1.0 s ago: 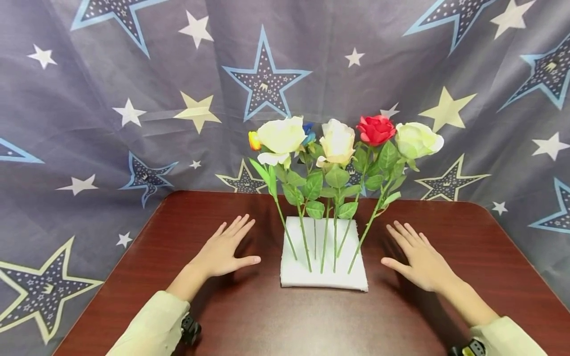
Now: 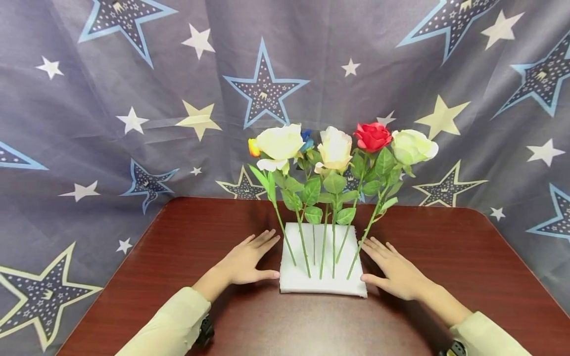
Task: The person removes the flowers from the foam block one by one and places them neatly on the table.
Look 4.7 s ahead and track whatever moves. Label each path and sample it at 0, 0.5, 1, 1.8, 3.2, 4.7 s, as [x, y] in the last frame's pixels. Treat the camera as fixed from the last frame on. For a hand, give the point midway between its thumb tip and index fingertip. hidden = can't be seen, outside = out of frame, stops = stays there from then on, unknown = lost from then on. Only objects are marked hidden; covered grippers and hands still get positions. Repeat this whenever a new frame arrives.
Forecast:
white foam block: [322, 260] [322, 260] [322, 260] [322, 260] [364, 258] [380, 257]
yellow-orange tulip: [274, 203] [274, 203] [275, 203] [274, 204] [318, 199] [335, 199]
cream rose with leafy stem: [296, 202] [296, 202] [296, 203] [295, 206] [347, 202] [369, 202]
white rose with leafy stem: [327, 207] [327, 207] [327, 207] [327, 208] [375, 201] [393, 201]
left hand: [274, 254] [281, 259] [286, 260] [291, 262] unknown
right hand: [353, 258] [342, 264] [336, 265] [333, 265] [374, 265] [389, 265]

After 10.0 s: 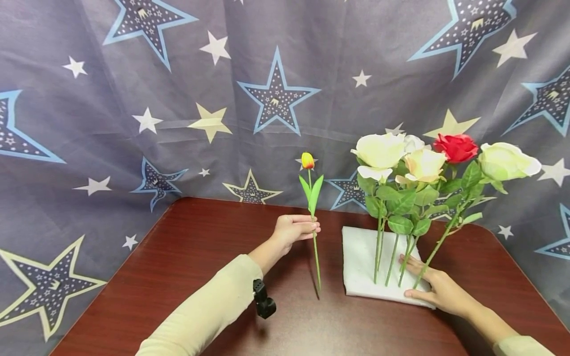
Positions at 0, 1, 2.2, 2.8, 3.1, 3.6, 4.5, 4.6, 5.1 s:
yellow-orange tulip: [313, 218] [262, 226] [208, 237] [206, 238] [203, 240] [199, 240] stops
left hand: [311, 222] [258, 228] [206, 238] [202, 238] [200, 240] [197, 241] [203, 228] [212, 222] [279, 227]

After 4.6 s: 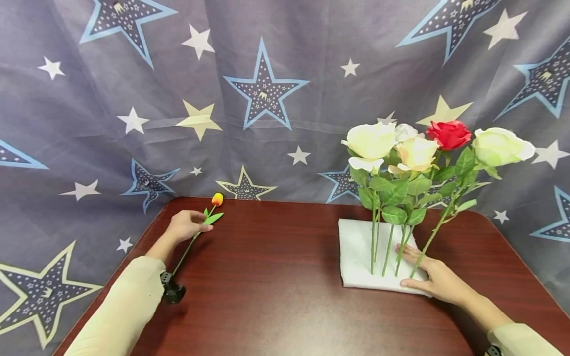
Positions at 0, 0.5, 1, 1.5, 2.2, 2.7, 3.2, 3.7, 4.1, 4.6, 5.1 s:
cream rose with leafy stem: [373, 201] [373, 201] [373, 201] [373, 201] [373, 201] [380, 201] [364, 190] [327, 189] [301, 192] [269, 198] [243, 204]
left hand: [206, 222] [274, 224] [323, 235] [355, 233] [368, 229] [373, 230] [362, 220] [325, 216] [297, 215] [266, 219] [237, 220]

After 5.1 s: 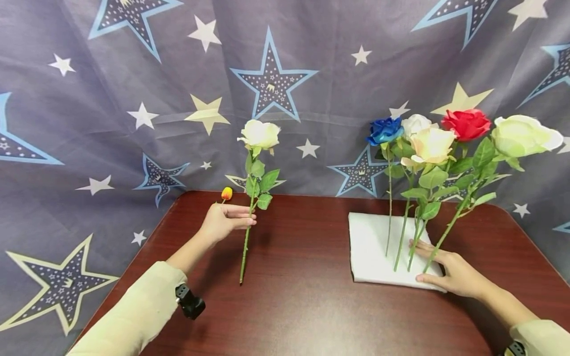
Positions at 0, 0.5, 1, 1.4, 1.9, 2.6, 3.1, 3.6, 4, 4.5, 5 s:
cream rose with leafy stem: [252, 199] [236, 215] [230, 228] [226, 235] [223, 237] stops
left hand: [246, 215] [230, 225] [225, 234] [222, 239] [219, 241] [216, 236] [213, 234] [235, 220] [279, 219] [332, 225] [386, 239]

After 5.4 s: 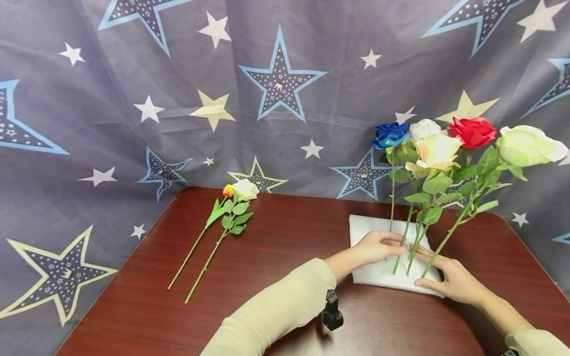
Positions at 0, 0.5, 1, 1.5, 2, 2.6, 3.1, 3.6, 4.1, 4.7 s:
white rose with leafy stem: [413, 198] [413, 197] [415, 195] [411, 200] [405, 190] [406, 174] [395, 164] [359, 162] [325, 174] [293, 198]
left hand: [399, 243] [400, 240] [402, 232] [397, 229] [394, 224] [393, 210] [384, 202] [352, 199] [322, 208] [295, 225]

